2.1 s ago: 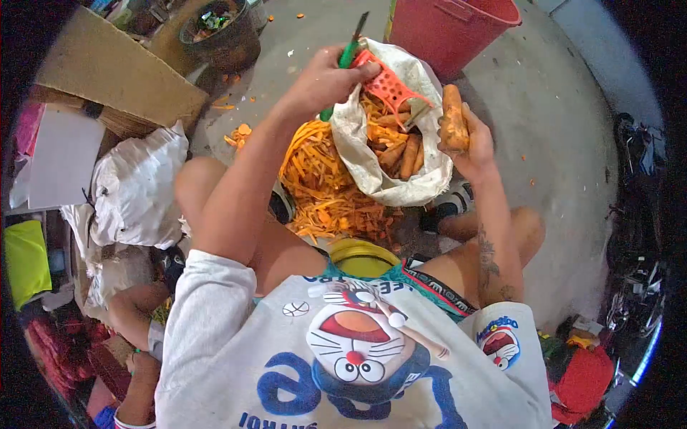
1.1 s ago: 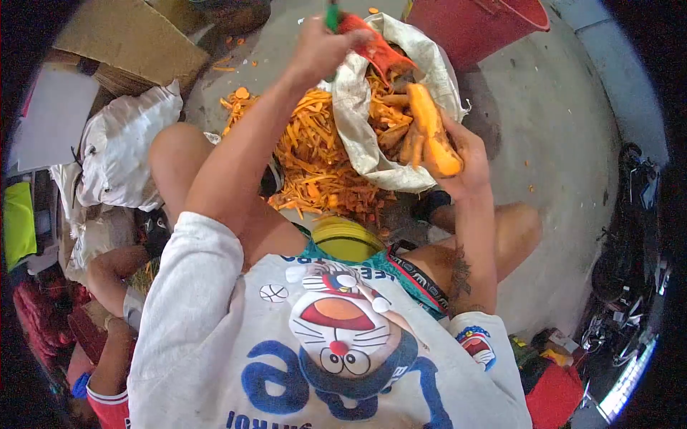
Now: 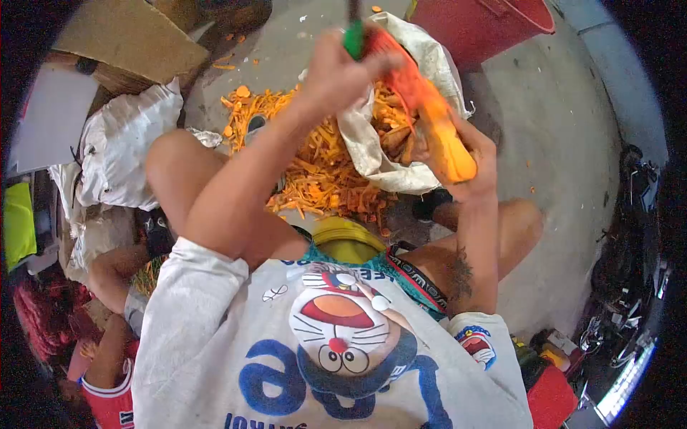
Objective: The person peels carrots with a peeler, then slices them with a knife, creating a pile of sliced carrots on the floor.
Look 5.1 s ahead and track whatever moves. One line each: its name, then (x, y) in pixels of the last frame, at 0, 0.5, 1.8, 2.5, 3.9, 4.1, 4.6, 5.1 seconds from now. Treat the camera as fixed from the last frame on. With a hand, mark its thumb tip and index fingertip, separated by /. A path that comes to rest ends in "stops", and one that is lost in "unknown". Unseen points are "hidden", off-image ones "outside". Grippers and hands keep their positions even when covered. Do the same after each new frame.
orange plastic peeler: (398, 73) (376, 40) (429, 111) (385, 53) (382, 48) (417, 94) (371, 35) (394, 54)
green-handled knife: (353, 38) (319, 12) (381, 66) (334, 26) (327, 23) (370, 51) (314, 15) (337, 26)
long carrot: (444, 134) (439, 129) (454, 126) (448, 124) (445, 130) (446, 145) (449, 130) (457, 121)
left hand: (404, 62)/(396, 57) (369, 24)/(363, 27) (432, 92)/(416, 74) (380, 36)/(376, 38) (372, 30)/(365, 34) (416, 71)/(406, 66) (369, 21)/(363, 17) (388, 37)/(378, 36)
right hand: (461, 116)/(430, 103) (458, 113)/(430, 96) (465, 118)/(438, 101) (468, 120)/(437, 102) (465, 117)/(432, 109) (467, 122)/(436, 112) (475, 123)/(440, 115) (477, 123)/(446, 109)

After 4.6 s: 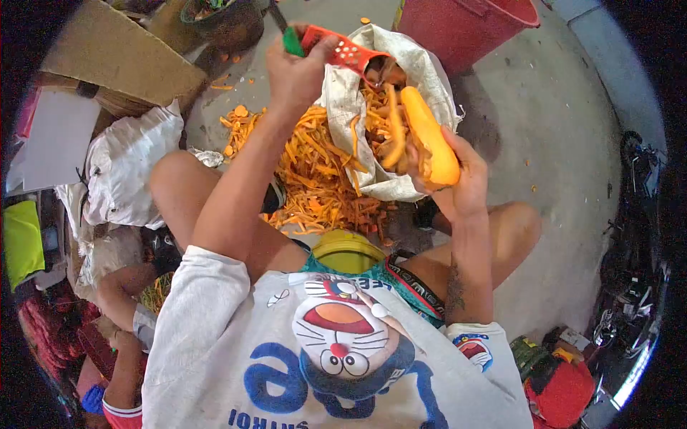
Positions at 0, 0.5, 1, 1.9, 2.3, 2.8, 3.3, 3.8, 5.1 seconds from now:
orange plastic peeler: (346, 53) (368, 70) (415, 134) (349, 47) (347, 48) (381, 83) (367, 132) (362, 132) (354, 165)
green-handled knife: (291, 40) (312, 48) (370, 94) (293, 32) (291, 31) (332, 60) (366, 88) (371, 96) (380, 119)
long carrot: (429, 137) (436, 127) (431, 127) (419, 133) (421, 134) (429, 130) (427, 129) (472, 140) (414, 134)
left hand: (342, 39)/(337, 36) (360, 54)/(352, 53) (407, 104)/(400, 98) (342, 34)/(333, 32) (342, 29)/(335, 27) (383, 74)/(373, 69) (363, 99)/(359, 88) (363, 112)/(360, 101) (366, 133)/(363, 126)
right hand: (454, 128)/(420, 124) (456, 127)/(425, 116) (458, 117)/(431, 106) (443, 133)/(418, 113) (444, 132)/(420, 111) (453, 138)/(418, 122) (447, 127)/(424, 116) (482, 123)/(458, 111) (403, 150)/(404, 139)

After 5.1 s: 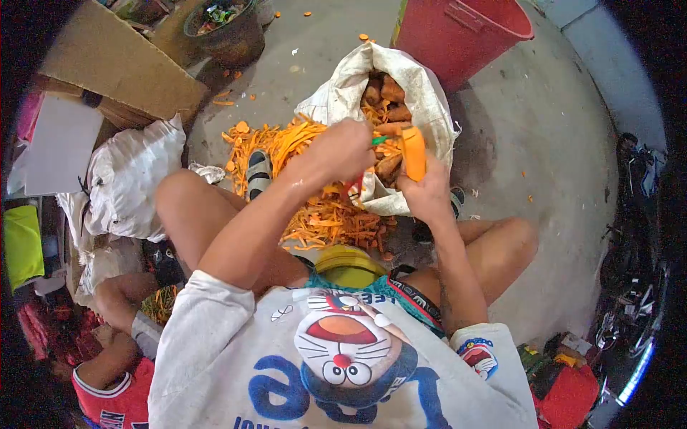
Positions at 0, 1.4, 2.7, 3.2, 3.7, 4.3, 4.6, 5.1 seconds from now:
orange plastic peeler: (356, 184) (308, 87) (385, 110) (363, 94) (410, 152) (363, 92) (356, 87) (362, 95)
green-handled knife: (381, 139) (298, 63) (343, 76) (317, 73) (369, 112) (312, 74) (305, 69) (310, 75)
left hand: (368, 154)/(365, 147) (293, 75)/(285, 65) (382, 92)/(378, 89) (354, 83)/(348, 82) (407, 121)/(398, 109) (356, 79)/(352, 82) (349, 68)/(343, 64) (353, 78)/(348, 81)
right hand: (403, 170)/(404, 159) (375, 162)/(398, 162) (433, 148)/(409, 137) (435, 141)/(411, 130) (438, 140)/(418, 125) (436, 146)/(413, 132) stops

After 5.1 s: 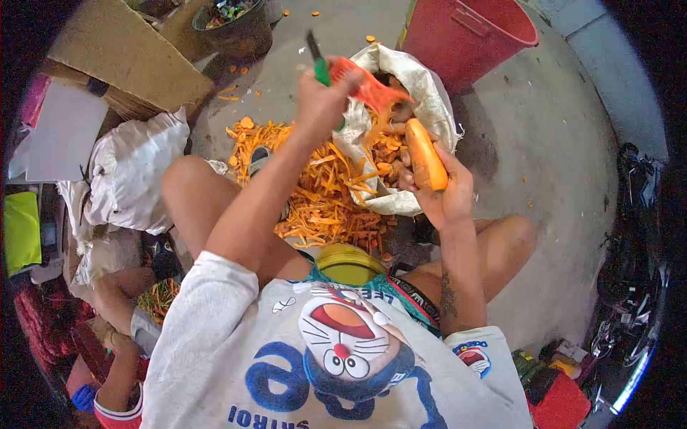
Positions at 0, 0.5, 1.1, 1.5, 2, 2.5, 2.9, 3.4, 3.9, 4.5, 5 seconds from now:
orange plastic peeler: (370, 91) (416, 145) (365, 79) (368, 80) (412, 133) (383, 173) (379, 156) (403, 139) (378, 142) (353, 145) (293, 122)
green-handled knife: (321, 70) (376, 108) (315, 58) (317, 62) (365, 101) (399, 128) (384, 122) (410, 147) (412, 158) (363, 111) (297, 94)
short tapered carrot: (426, 156) (436, 152) (428, 158) (430, 158) (435, 156) (437, 157) (457, 156) (434, 154) (437, 156) (515, 31) hidden
left hand: (362, 75)/(357, 78) (413, 122)/(407, 114) (357, 64)/(352, 66) (366, 69)/(362, 71) (400, 110)/(393, 106) (390, 142)/(385, 130) (375, 143)/(377, 130) (388, 158)/(386, 140) (384, 165)/(384, 147) (344, 129)/(340, 120) (282, 114)/(276, 95)
right hand: (440, 146)/(418, 131) (447, 141)/(429, 124) (444, 147)/(419, 130) (446, 153)/(423, 134) (451, 142)/(427, 133) (450, 148)/(424, 146) (480, 137)/(446, 137) (428, 152)/(418, 151) (423, 160)/(428, 161) (539, 41)/(512, 27) (398, 163)/(417, 164)

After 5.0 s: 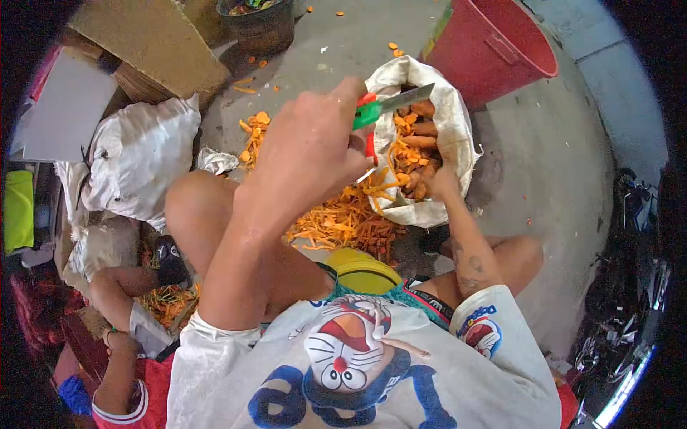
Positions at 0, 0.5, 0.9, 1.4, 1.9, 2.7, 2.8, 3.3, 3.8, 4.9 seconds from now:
orange plastic peeler: (370, 137) (391, 124) (420, 115) (461, 140) (447, 130) (438, 112) (477, 177) (493, 198) (487, 187) (489, 183)
green-handled knife: (378, 109) (405, 104) (401, 81) (467, 150) (424, 92) (396, 80) (449, 128) (465, 146) (455, 126) (455, 125)
thick carrot: hidden (436, 169) (546, 138) (484, 161) (476, 181) (480, 188) (488, 201) (493, 209) (493, 182) (499, 177)
left hand: (360, 128)/(353, 105) (386, 121)/(380, 100) (423, 103)/(409, 87) (442, 160)/(450, 126) (453, 124)/(440, 119) (433, 95)/(425, 95) (478, 144)/(466, 139) (503, 186)/(492, 165) (496, 170)/(483, 156) (497, 164)/(483, 153)
right hand: (420, 176)/(436, 178) (443, 165)/(452, 176) (570, 146)/(556, 137) (484, 159)/(478, 158) (493, 163)/(475, 159) (496, 176)/(472, 164) (499, 175)/(474, 162) (505, 182)/(481, 165) (510, 175)/(487, 154) (517, 172)/(495, 153)

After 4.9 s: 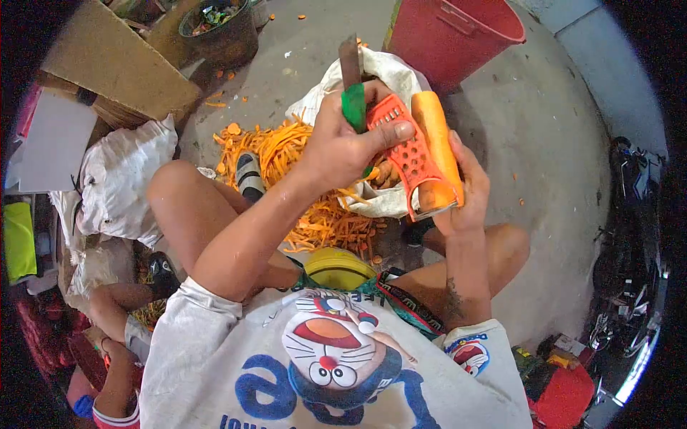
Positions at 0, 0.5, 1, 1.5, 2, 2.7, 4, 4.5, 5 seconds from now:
orange plastic peeler: (409, 153) (405, 158) (369, 111) (332, 69) (323, 62) (394, 142) (404, 168) (378, 116) (370, 118)
green-handled knife: (353, 97) (342, 108) (305, 76) (262, 55) (255, 53) (332, 98) (342, 124) (309, 77) (300, 81)
thick carrot: (438, 148) (433, 167) (427, 178) (418, 181) (418, 167) (421, 165) (425, 156) (421, 161) (425, 165)
left hand: (413, 129)/(397, 121) (406, 135)/(392, 126) (370, 89)/(357, 88) (321, 52)/(314, 52) (316, 49)/(307, 51) (396, 120)/(385, 111) (408, 151)/(396, 133) (373, 92)/(364, 85) (371, 92)/(356, 83)
right hand: (459, 138)/(429, 122) (452, 153)/(416, 128) (450, 168)/(412, 141) (444, 165)/(400, 142) (447, 156)/(411, 140) (439, 159)/(414, 133) (447, 158)/(415, 131) (449, 163)/(413, 138) (453, 167)/(415, 140)

